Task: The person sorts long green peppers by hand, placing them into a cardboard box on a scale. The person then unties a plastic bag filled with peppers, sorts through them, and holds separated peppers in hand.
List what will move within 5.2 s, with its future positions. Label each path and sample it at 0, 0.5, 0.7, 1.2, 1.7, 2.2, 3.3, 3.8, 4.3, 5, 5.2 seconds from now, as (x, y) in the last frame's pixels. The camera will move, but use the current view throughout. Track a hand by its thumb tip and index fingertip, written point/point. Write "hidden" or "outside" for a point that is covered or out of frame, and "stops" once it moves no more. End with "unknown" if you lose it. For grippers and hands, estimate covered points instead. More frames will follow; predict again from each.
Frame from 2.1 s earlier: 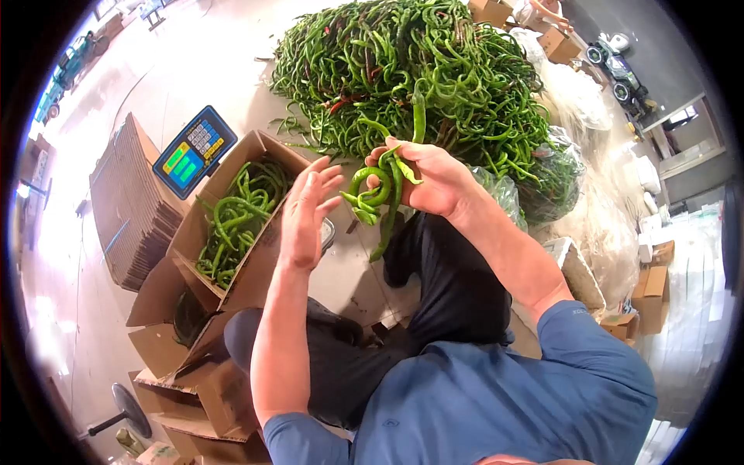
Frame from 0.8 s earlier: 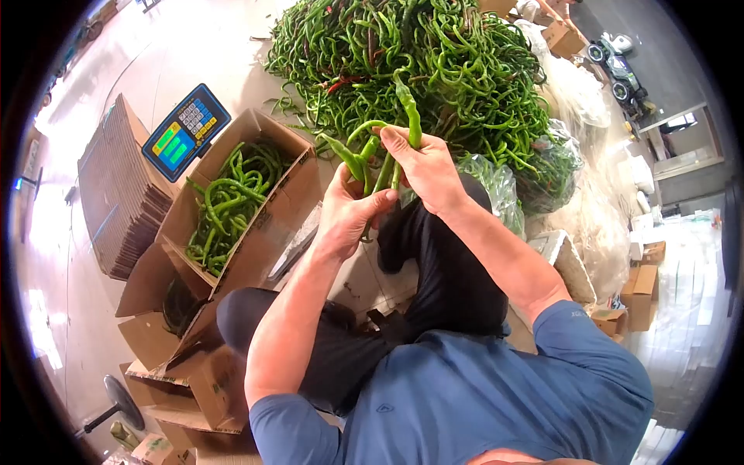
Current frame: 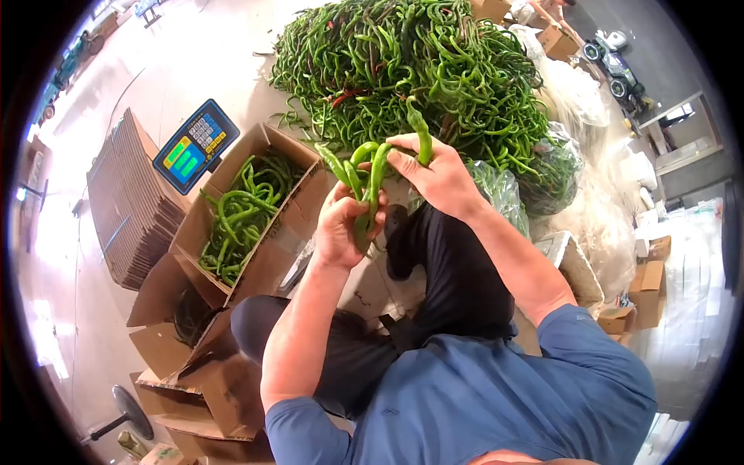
bunch of long green peppers: (364, 180) (364, 182) (358, 178) (278, 176) (232, 169) (205, 208) (260, 205) hidden hidden hidden hidden
curved green pepper: (422, 135) (411, 156) (407, 165) (481, 195) (584, 211) hidden hidden hidden hidden hidden hidden
clear plastic bag of green peppers: (498, 195) (498, 195) (498, 195) (498, 195) (498, 195) (498, 195) (498, 195) (520, 198) (528, 202) (538, 205) (540, 205)
left hand: (362, 204)/(371, 166) (367, 212)/(368, 169) (365, 211)/(361, 166) (280, 193)/(282, 157) (246, 195)/(239, 163) (210, 227)/(197, 200) (256, 249)/(253, 213) (245, 237)/(239, 246) (432, 172)/(431, 163) (513, 221)/(501, 211) (517, 212)/(508, 201)
right hand: (392, 155)/(393, 146) (391, 190)/(398, 185) (396, 194)/(403, 195) (479, 205)/(477, 205) (582, 217)/(582, 215) (573, 262)/(573, 261) (524, 235)/(526, 230) (501, 221)/(505, 211) (512, 208)/(507, 206) (524, 213)/(515, 210) (520, 209)/(514, 205)

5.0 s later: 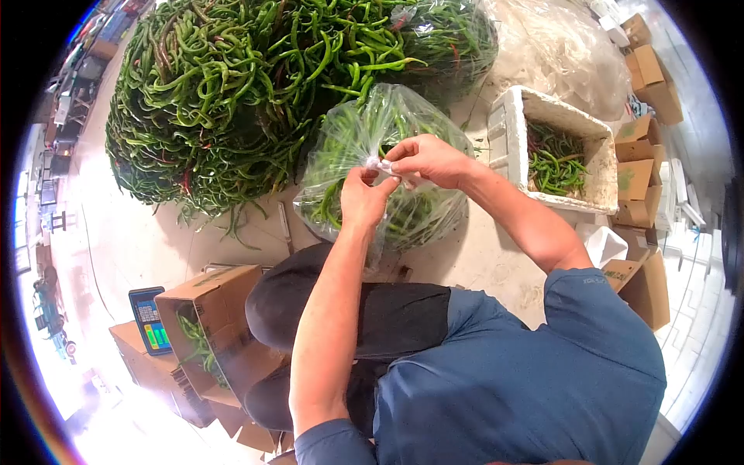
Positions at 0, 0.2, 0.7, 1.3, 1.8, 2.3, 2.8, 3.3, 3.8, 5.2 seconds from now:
clear plastic bag of green peppers: (384, 172) (388, 168) (375, 178) (355, 199) (368, 193) (375, 190) (360, 202) (364, 215) (363, 222) (370, 182)
left hand: (392, 182)/(375, 174) (388, 171)/(372, 159) (367, 157)/(365, 148) (359, 150)/(359, 147) (345, 152)/(344, 148) (339, 142)/(338, 140) (314, 105)/(310, 97) (292, 118)/(298, 120) (338, 157)/(314, 119) (368, 216)/(373, 210)
right hand: (394, 169)/(386, 167) (389, 162)/(382, 158) (382, 159)/(386, 153) (392, 156)/(398, 152) (377, 171)/(377, 165) (346, 158)/(354, 149) (320, 122)/(320, 119) (361, 167)/(368, 170) (585, 215)/(550, 196) (403, 209)/(402, 199)

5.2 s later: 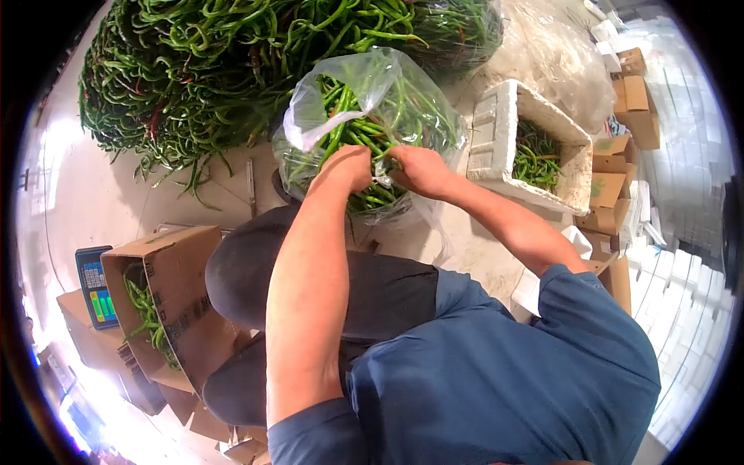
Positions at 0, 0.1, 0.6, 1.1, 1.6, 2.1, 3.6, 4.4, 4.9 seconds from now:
left hand: (357, 174)/(361, 169) (359, 180)/(359, 170) (374, 153)/(368, 159) (386, 147)/(374, 152) (370, 132)/(375, 141) (363, 145)/(366, 150) (368, 156)/(366, 165) (367, 151)/(366, 143) (368, 144)/(363, 140)
right hand: (397, 171)/(396, 161) (393, 174)/(388, 163) (395, 158)/(382, 148) (389, 128)/(397, 143) (400, 127)/(389, 117) (393, 144)/(384, 119) (374, 156)/(384, 151) (378, 155)/(382, 145) (378, 149)/(382, 139)

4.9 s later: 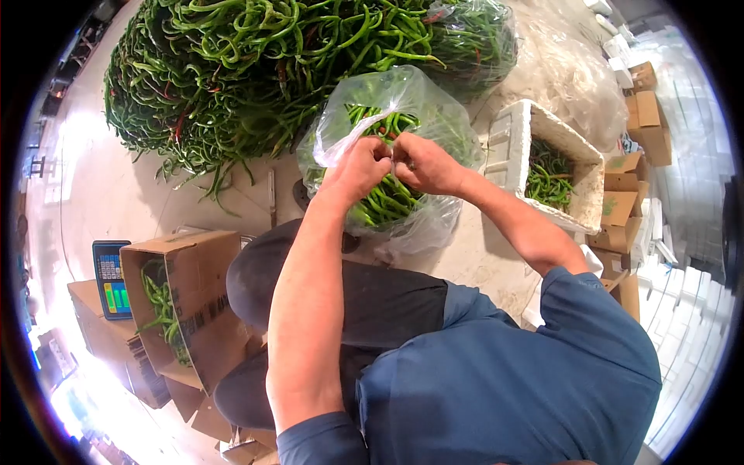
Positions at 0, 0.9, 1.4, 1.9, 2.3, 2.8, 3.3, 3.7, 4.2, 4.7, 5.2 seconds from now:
left hand: (388, 161)/(383, 157) (385, 169)/(381, 165) (378, 165)/(370, 167) (377, 174)/(371, 177) (377, 165)/(373, 172) (379, 163)/(373, 169) (377, 161)/(369, 169) (378, 160)/(374, 163) (382, 167)/(374, 162) (367, 162)/(361, 165) (385, 157)/(375, 163)
right hand: (397, 166)/(401, 156) (395, 177)/(396, 165) (404, 163)/(405, 155) (388, 176)/(394, 172) (382, 176)/(388, 165) (385, 173)/(389, 161) (386, 168)/(388, 162) (390, 159)/(389, 156) (387, 170)/(383, 163) (401, 165)/(403, 160) (399, 177)/(388, 145)

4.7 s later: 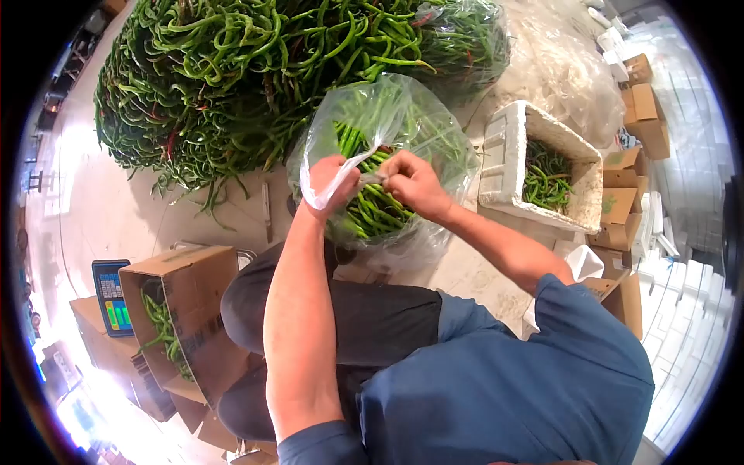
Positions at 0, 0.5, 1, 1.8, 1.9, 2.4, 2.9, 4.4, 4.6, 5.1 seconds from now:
clear plastic bag of green peppers: (382, 160) (380, 163) (390, 173) (362, 171) (364, 171) (391, 175) (387, 162) (356, 172) (357, 172) (379, 163)
left hand: (356, 178)/(350, 180) (372, 174)/(363, 179) (342, 140)/(322, 170) (305, 108)/(271, 86) (314, 111)/(279, 80) (327, 134)/(341, 124) (365, 179)/(367, 141) (419, 270)/(414, 259) (420, 271)/(414, 257) (414, 263)/(406, 248)
right hand: (390, 181)/(392, 176) (388, 193)/(375, 161) (553, 145)/(551, 137) (393, 137)/(402, 135) (405, 140)/(411, 135) (631, 153)/(619, 149) (458, 213)/(432, 191) (376, 166)/(382, 169) (400, 169)/(392, 167) (469, 197)/(444, 193)

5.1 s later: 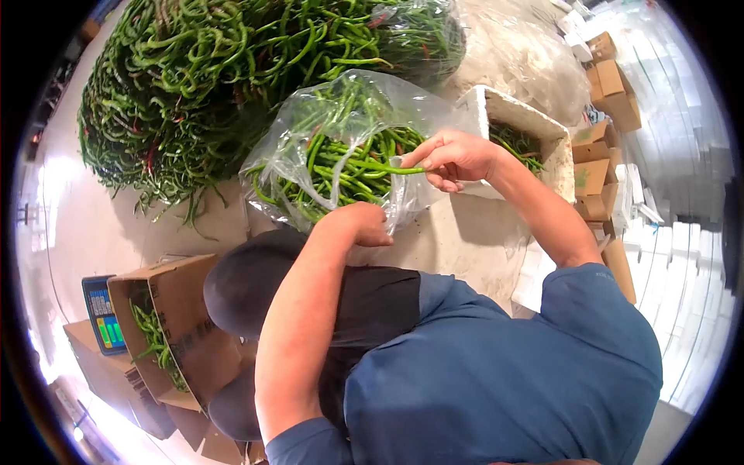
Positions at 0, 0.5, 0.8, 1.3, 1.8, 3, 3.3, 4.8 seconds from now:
clear plastic bag of green peppers: (343, 151) (358, 150) (364, 149) (356, 156) (342, 156) (341, 156) (337, 147) (345, 147)
slender green pepper: (384, 167) (478, 148) (510, 139) hidden hidden hidden hidden hidden
left hand: (386, 241)/(378, 230) (386, 235)/(377, 213) (390, 239)/(382, 212) (416, 266)/(427, 234) (401, 237)/(386, 236) (271, 152)/(262, 143) (276, 133)/(267, 127) (302, 137)/(298, 138)
right hand: (427, 166)/(404, 167) (513, 142)/(486, 145) (548, 132)/(534, 135) (576, 146)/(572, 135) (387, 167)/(379, 156) (363, 78)/(365, 84) (357, 92)/(355, 89) (338, 130)/(337, 137)

